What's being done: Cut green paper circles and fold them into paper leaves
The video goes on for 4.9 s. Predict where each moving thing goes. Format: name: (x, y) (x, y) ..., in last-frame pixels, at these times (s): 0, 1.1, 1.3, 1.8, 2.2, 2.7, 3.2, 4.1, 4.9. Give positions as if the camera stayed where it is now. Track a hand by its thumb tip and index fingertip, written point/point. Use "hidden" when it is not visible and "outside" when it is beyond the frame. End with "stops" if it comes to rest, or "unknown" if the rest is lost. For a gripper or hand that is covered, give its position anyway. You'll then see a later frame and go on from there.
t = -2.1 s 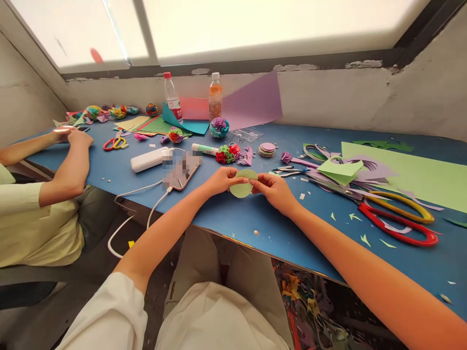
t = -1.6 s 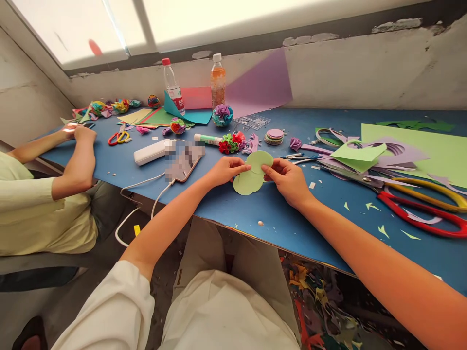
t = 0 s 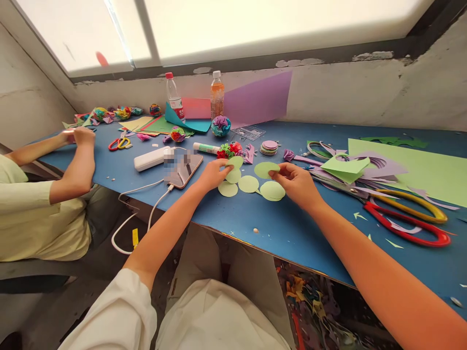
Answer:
light green paper circle: (228, 189) (228, 189) (228, 189) (228, 189) (228, 189) (228, 189) (229, 187) (256, 167) (261, 166)
light green paper circle: (248, 184) (248, 184) (248, 184) (248, 184) (246, 190) (252, 173) (253, 171) hidden hidden
light green paper circle: (272, 191) (272, 191) (272, 191) (272, 190) (268, 171) (257, 173) (257, 173) hidden hidden
light green paper circle: (266, 170) (259, 165) (257, 168) (256, 174) (256, 174) hidden hidden hidden hidden
light green paper circle: (233, 175) (234, 174) (238, 168) (254, 172) (253, 171) hidden hidden hidden hidden
light green paper circle: (234, 162) (256, 174) (256, 174) (256, 174) (256, 174) hidden hidden hidden hidden
left hand: (232, 166)/(235, 168) (233, 173)/(234, 169) (239, 164)/(238, 160) (255, 171)/(253, 165) (246, 187)/(247, 180) (246, 174)/(241, 164) (226, 194)/(228, 181) (259, 162)/(258, 167) (263, 171)/(265, 166)
right hand: (268, 172)/(270, 173) (259, 165)/(263, 173) (260, 167)/(261, 168) (271, 193)/(268, 186) (268, 167)/(271, 168) (263, 187)/(265, 183) (267, 196)/(264, 189) (250, 171)/(257, 172) (259, 164)/(264, 165)

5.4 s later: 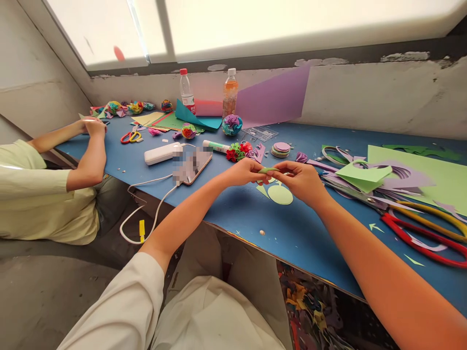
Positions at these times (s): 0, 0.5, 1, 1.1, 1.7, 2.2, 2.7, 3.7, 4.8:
left hand: (271, 177)/(268, 183) (267, 186)/(271, 183) (275, 171)/(274, 179) (275, 172)/(274, 177) (266, 176)/(267, 171) (266, 169)/(268, 158) (276, 167)/(276, 163) (274, 177)/(271, 177) (276, 164)/(274, 166)
right hand: (265, 170)/(269, 172) (274, 171)/(267, 167) (277, 170)/(272, 159) (275, 170)/(272, 160) (280, 169)/(267, 164) (268, 176)/(264, 176) (275, 165)/(274, 166) (273, 167)/(270, 167) (274, 164)/(271, 161)

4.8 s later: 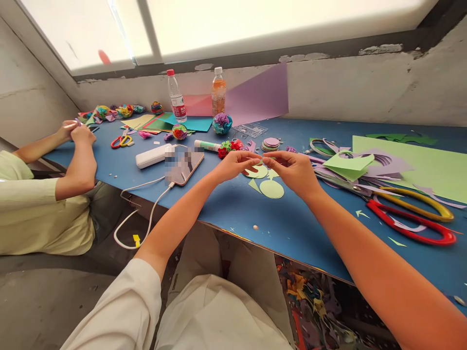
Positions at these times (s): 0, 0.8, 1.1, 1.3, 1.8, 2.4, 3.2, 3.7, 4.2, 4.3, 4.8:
left hand: (264, 159)/(263, 161) (254, 160)/(259, 156) (253, 162)/(261, 155) (252, 160)/(262, 157) (254, 159)/(261, 157) (255, 162)/(259, 159) (255, 169)/(261, 158) (263, 154)/(260, 155) stops

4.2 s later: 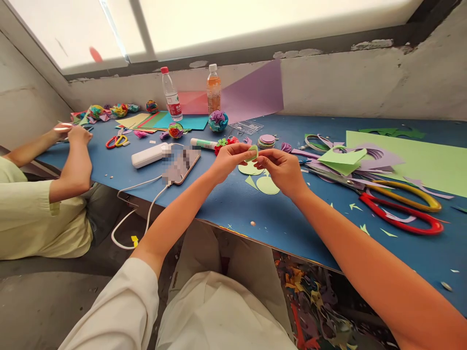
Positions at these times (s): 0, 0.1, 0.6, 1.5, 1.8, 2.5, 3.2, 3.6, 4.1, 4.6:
light green paper circle: (253, 153) (254, 152) (253, 156) (254, 156) (258, 157) (255, 156) (232, 172) (235, 186) stops
light green paper circle: hidden hidden hidden hidden hidden (253, 168) (264, 169) (261, 155) stops
left hand: (258, 151)/(254, 151) (259, 150)/(254, 151) (258, 149)/(257, 151) (258, 153)/(255, 151) (261, 158)/(259, 157) (255, 152)/(253, 151) (249, 152)/(248, 157) (262, 159)/(256, 158) stops
right hand: (254, 156)/(255, 157) (254, 156)/(254, 156) (251, 159)/(256, 159) (254, 154)/(254, 155) (261, 156)/(254, 157) (257, 162)/(253, 159) (260, 172)/(260, 170) (257, 156)/(255, 156) (253, 158)/(255, 160) (253, 159)/(257, 160)

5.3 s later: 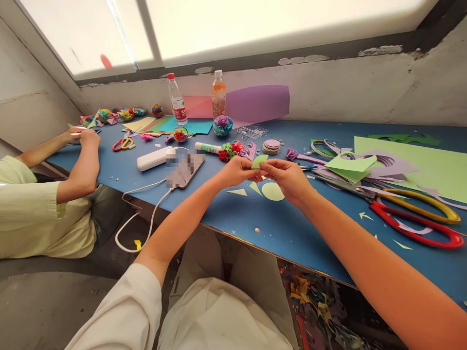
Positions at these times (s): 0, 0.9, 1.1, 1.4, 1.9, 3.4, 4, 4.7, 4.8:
left hand: (272, 174)/(262, 177) (266, 171)/(264, 174) (261, 170)/(260, 171) (265, 165)/(265, 166) (259, 166)/(263, 166) (269, 165)/(264, 161) (269, 164)/(266, 164) (263, 169)/(265, 172) (265, 171)/(266, 173)
right hand: (259, 164)/(260, 168) (276, 146)/(274, 163) (265, 154)/(266, 160) (264, 159)/(265, 158) (272, 167)/(263, 159) (266, 161)/(270, 160) (267, 159)/(268, 160) (267, 164)/(263, 159) (268, 164)/(263, 159)

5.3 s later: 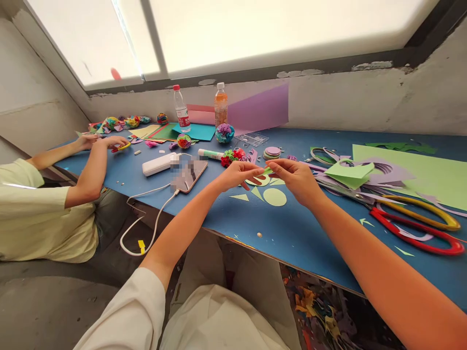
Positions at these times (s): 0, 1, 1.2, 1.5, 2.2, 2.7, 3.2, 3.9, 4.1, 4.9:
left hand: (267, 167)/(266, 173) (257, 170)/(265, 165) (257, 171)/(265, 165) (255, 171)/(264, 168) (260, 178)/(264, 176) (260, 176)/(263, 175) (261, 167)/(262, 167) (265, 168)/(264, 168) stops
right hand: (267, 164)/(264, 164) (265, 171)/(267, 171) (265, 171)/(265, 173) (265, 172)/(263, 174) (262, 174)/(264, 173) (266, 174)/(262, 172) (263, 169)/(261, 172) (264, 169)/(263, 173) (265, 167)/(264, 172) (265, 166)/(261, 169)

